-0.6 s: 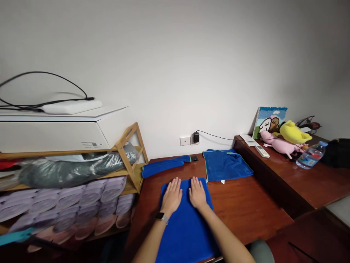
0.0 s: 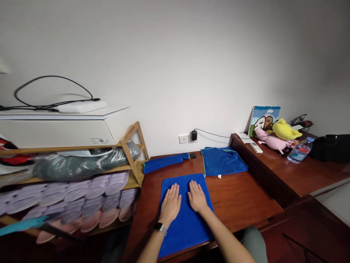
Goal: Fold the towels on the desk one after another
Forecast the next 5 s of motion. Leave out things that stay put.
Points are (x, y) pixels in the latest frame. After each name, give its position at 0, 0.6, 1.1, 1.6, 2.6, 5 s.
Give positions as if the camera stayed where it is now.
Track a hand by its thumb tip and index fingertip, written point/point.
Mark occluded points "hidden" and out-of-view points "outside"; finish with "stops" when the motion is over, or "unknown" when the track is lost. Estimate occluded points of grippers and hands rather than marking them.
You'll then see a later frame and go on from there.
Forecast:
square blue towel: (185, 213) (185, 213) (185, 213) (185, 213) (185, 213) (210, 194)
left hand: (179, 196)/(178, 186) (181, 220)/(182, 205) (181, 221)/(181, 206) (177, 221)/(177, 206) (169, 213)/(167, 201) (191, 167)/(190, 169)
right hand: (190, 193)/(190, 183) (191, 213)/(192, 200) (190, 216)/(190, 202) (202, 211)/(204, 198) (198, 203)/(199, 193) (242, 178)/(242, 180)

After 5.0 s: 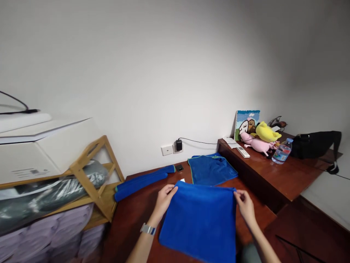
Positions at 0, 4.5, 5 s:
left hand: (177, 186)/(176, 188) (133, 254)/(132, 240) (133, 254)/(133, 240)

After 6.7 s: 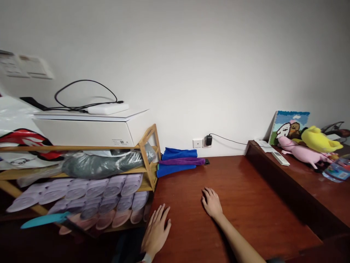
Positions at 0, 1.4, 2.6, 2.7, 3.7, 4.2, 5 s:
long blue towel: (179, 153) (177, 153) (213, 187) (215, 195) outside (250, 259) (211, 223)
left hand: (167, 219)/(169, 207) (165, 225)/(169, 210) (168, 217)/(169, 205) (168, 217)/(169, 204) (227, 240)/(228, 218) unknown
right hand: (204, 196)/(201, 190) (189, 148)/(190, 150) (224, 127)/(224, 127) (227, 130)/(227, 131) outside outside (260, 189)/(255, 185)

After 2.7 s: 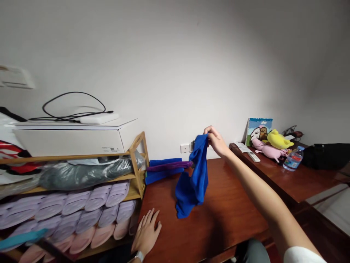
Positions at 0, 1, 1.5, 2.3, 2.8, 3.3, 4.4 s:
long blue towel: (194, 178) (249, 218) (225, 226) (200, 219) (198, 216) stops
left hand: (157, 222)/(157, 210) (206, 216)/(208, 204) unknown
right hand: (205, 135)/(206, 136) (272, 153)/(272, 158) (311, 171)/(308, 170) (240, 185)/(235, 182) (227, 187)/(225, 183) (204, 192)/(204, 185) (230, 184)/(233, 180)

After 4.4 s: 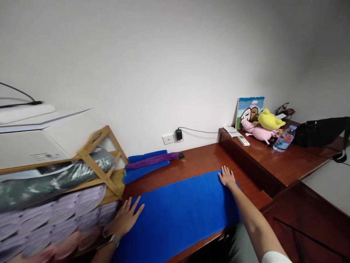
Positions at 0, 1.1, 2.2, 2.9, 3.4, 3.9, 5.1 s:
left hand: (141, 207)/(138, 197) (139, 211)/(138, 202) (147, 207)/(143, 196) (142, 209)/(138, 198) (149, 204)/(145, 194) (142, 210)/(142, 201) unknown
right hand: (219, 172)/(222, 166) (214, 182)/(215, 174) (213, 177)/(214, 170) (204, 179)/(206, 171) (208, 178)/(208, 170) (200, 182)/(201, 174) (233, 197)/(235, 188)

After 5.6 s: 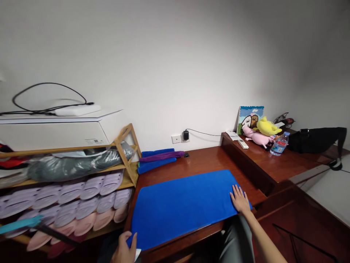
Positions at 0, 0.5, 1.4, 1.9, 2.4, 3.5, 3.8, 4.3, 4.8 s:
left hand: (133, 235)/(133, 234) (128, 236)/(132, 231) (157, 198)/(154, 187) (155, 197)/(150, 187) (155, 197)/(150, 188) (151, 194)/(150, 185) (152, 193)/(150, 185) (171, 199)/(172, 190) (147, 212)/(148, 203)
right hand: (231, 193)/(233, 186) (224, 192)/(225, 183) (225, 175)/(227, 170) (170, 192)/(171, 182) (223, 173)/(226, 168) (205, 177)/(207, 171) (224, 174)/(226, 169) (185, 193)/(185, 183) (232, 192)/(235, 185)

